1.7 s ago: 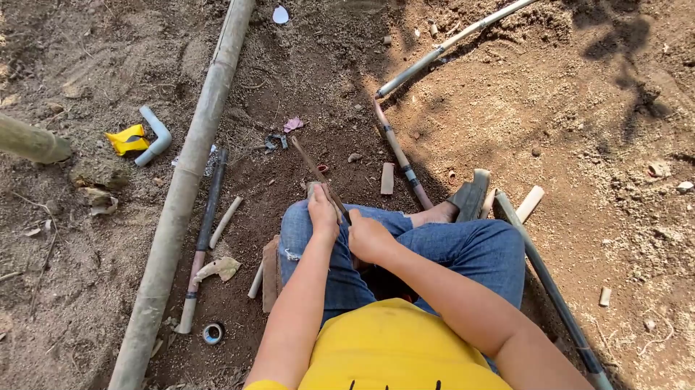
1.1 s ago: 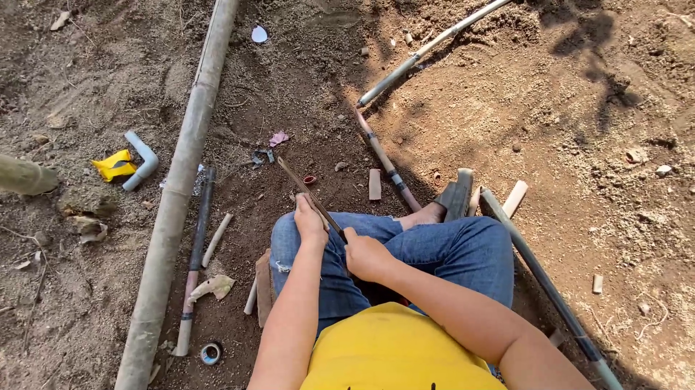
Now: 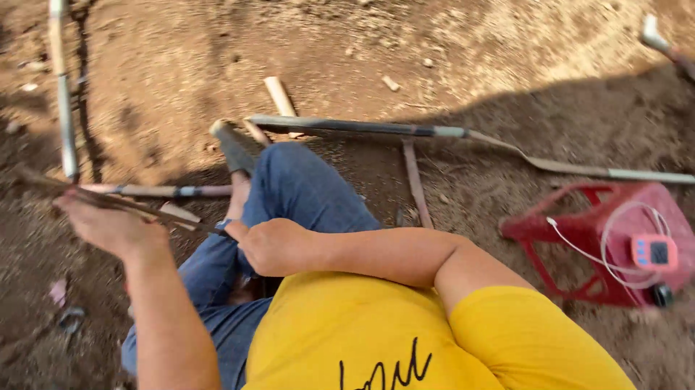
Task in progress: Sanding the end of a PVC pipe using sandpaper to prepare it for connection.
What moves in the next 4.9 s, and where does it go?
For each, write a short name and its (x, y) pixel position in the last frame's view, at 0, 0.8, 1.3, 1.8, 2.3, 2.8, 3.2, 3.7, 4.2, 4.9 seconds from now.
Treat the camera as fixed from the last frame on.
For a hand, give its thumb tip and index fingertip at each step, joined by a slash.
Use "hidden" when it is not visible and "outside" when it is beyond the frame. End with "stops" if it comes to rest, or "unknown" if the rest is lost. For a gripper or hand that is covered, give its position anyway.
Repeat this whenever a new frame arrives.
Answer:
hacksaw blade with black taped handle: (136, 206) (159, 185) (64, 249) (16, 287) outside outside outside outside outside outside
short slit gray pipe piece with red inside: (114, 203) (132, 180) (32, 271) (7, 328) (37, 334) (3, 360) outside outside outside outside
left hand: (61, 206)/(89, 181) (85, 171)/(111, 163) outside/(42, 269) outside outside/(28, 316) outside outside outside outside outside
right hand: (241, 249)/(236, 229) (234, 227)/(231, 212) (210, 267)/(196, 259) (213, 287)/(163, 271) (216, 286)/(145, 270) (214, 297)/(142, 285) (208, 302)/(135, 293) (219, 314)/(151, 311) (218, 314)/(152, 305) (215, 313)/(141, 308)

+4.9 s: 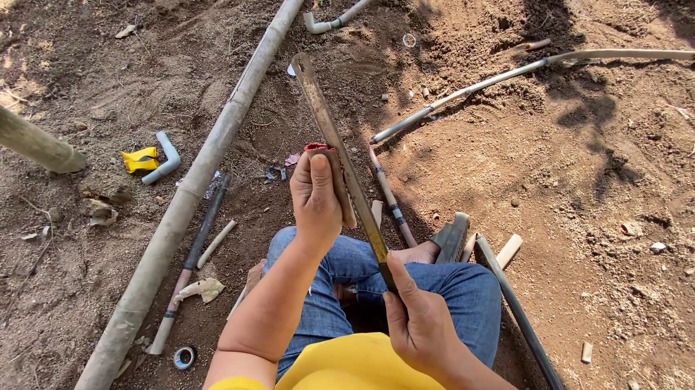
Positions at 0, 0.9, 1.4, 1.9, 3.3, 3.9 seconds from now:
hacksaw blade with black taped handle: (346, 171) (345, 169) (349, 168) (356, 147) (346, 146) (341, 173)
short slit gray pipe piece with red inside: (339, 184) (339, 189) (342, 184) (367, 203) (355, 193) (317, 177)
left hand: (318, 162)/(338, 167) (321, 165)/(339, 170) (323, 159)/(342, 165) (359, 174)/(372, 183) (344, 165)/(362, 174) (295, 154)/(316, 156)
right hand: (389, 299)/(390, 253) (387, 299)/(390, 252) (390, 296)/(391, 248) (393, 281)/(396, 233) (388, 285)/(391, 234) (390, 296)/(391, 247)

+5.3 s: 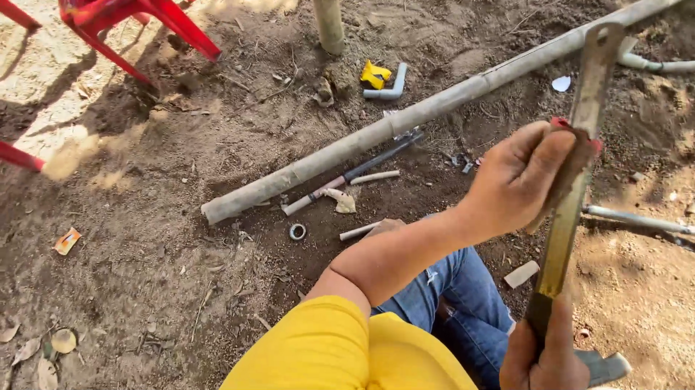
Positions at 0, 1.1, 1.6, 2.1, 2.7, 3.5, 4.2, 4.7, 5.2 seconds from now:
hacksaw blade with black taped handle: (571, 190) (569, 209) (562, 207) (571, 225) (642, 205) (629, 206) (574, 209) stops
short slit gray pipe piece with red inside: (567, 173) (579, 211) (585, 202) (587, 206) (611, 259) (590, 274) (583, 229) stops
left hand: (567, 148)/(587, 155) (591, 189)/(597, 193) (594, 161)/(604, 181) (590, 169)/(601, 189) (626, 226)/(634, 244) (603, 242)/(605, 263) (589, 195)/(592, 214) (579, 189)/(589, 205) (585, 191)/(591, 207)
right hand: (530, 332)/(566, 299) (513, 351)/(537, 310) (506, 349)/(550, 315) (516, 355)/(559, 324) (549, 343)/(608, 313) (545, 346)/(595, 313) (522, 352)/(566, 321) stops

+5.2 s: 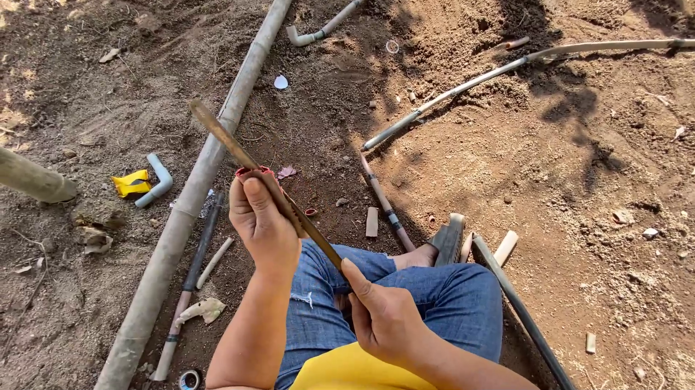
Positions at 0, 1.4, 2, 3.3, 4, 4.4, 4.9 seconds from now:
hacksaw blade with black taped handle: (274, 191) (439, 142) (424, 148) (385, 156) (401, 155) (398, 153) (410, 153)
short slit gray pipe piece with red inside: (278, 202) (399, 231) (391, 237) (388, 231) (399, 236) (395, 232) (376, 237)
left hand: (252, 184)/(272, 185) (399, 269)/(384, 256) (401, 268)/(392, 225) (395, 251)/(393, 221) (389, 239)/(390, 241) (390, 241)/(386, 205) (367, 224)/(373, 198)
right hand: (354, 299)/(345, 258) (408, 235)/(413, 215) (403, 248)/(402, 241) (398, 242)/(400, 251) (414, 232)/(412, 233) (407, 228)/(405, 230) (410, 232)/(400, 236)

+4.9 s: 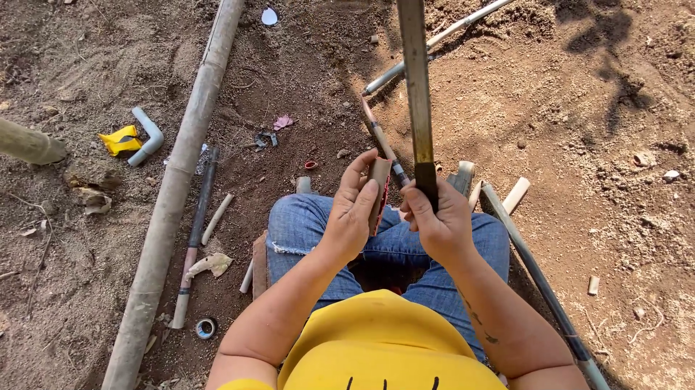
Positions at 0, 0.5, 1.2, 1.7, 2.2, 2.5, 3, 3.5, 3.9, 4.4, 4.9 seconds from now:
hacksaw blade with black taped handle: (418, 97) (364, 112) (326, 109) (319, 115) (316, 125) (317, 124) (318, 111) (310, 100) (328, 95) (350, 91) (371, 94)
short slit gray pipe piece with red inside: (378, 195) (372, 191) (348, 181) (331, 182) (328, 179) (325, 176) (334, 180) (335, 187) (334, 192) (349, 188) (378, 191)
left hand: (368, 181)/(375, 152) (363, 175)/(361, 142) (343, 167)/(349, 175) (315, 160)/(340, 158) (314, 161)/(333, 165) (314, 163)/(329, 163) (322, 170)/(338, 166) (317, 177)/(331, 166) (321, 175)/(335, 161) (366, 184)/(359, 169) (395, 207)/(370, 145)
right hand: (415, 189)/(405, 194) (374, 228)/(379, 235) (396, 233)/(395, 188) (386, 245)/(384, 201) (385, 249)/(380, 208) (386, 253)/(380, 211) (383, 248)/(381, 207) (383, 248)/(380, 211) (383, 250)/(391, 205) (367, 249)/(400, 187) (390, 227)/(405, 180)

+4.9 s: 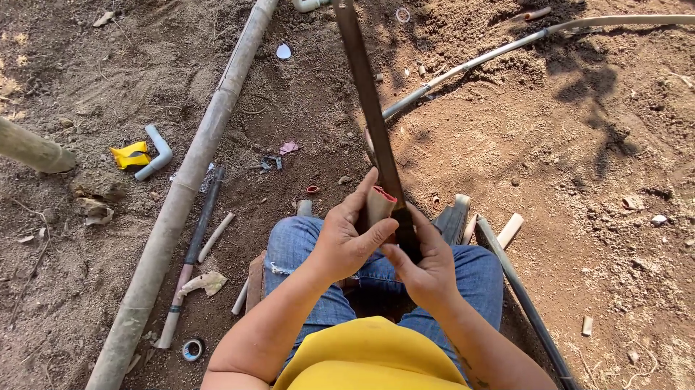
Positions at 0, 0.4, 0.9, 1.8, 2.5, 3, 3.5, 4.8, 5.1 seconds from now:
hacksaw blade with black taped handle: (376, 125) (388, 124) (390, 120) (391, 120) (380, 120) (391, 123) (341, 139) (351, 127) (344, 133)
short slit gray pipe piece with red inside: (379, 211) (384, 209) (387, 215) (383, 237) (373, 224) (382, 222) (396, 243) (357, 194) (364, 197)
left hand: (395, 227)/(373, 170) (384, 213)/(388, 175) (398, 231)/(391, 180) (371, 242)/(393, 205) (359, 210)/(362, 215) (360, 227)/(369, 211) (369, 204)/(382, 210) (346, 167)/(355, 150) (357, 178)/(368, 161)
right hand: (389, 247)/(404, 203) (371, 254)/(403, 192) (373, 246)/(391, 199) (391, 248)/(395, 213) (393, 239)/(395, 210) (411, 226)/(396, 217) (417, 235)/(416, 239) (399, 242)/(401, 199) (394, 243)/(393, 200)

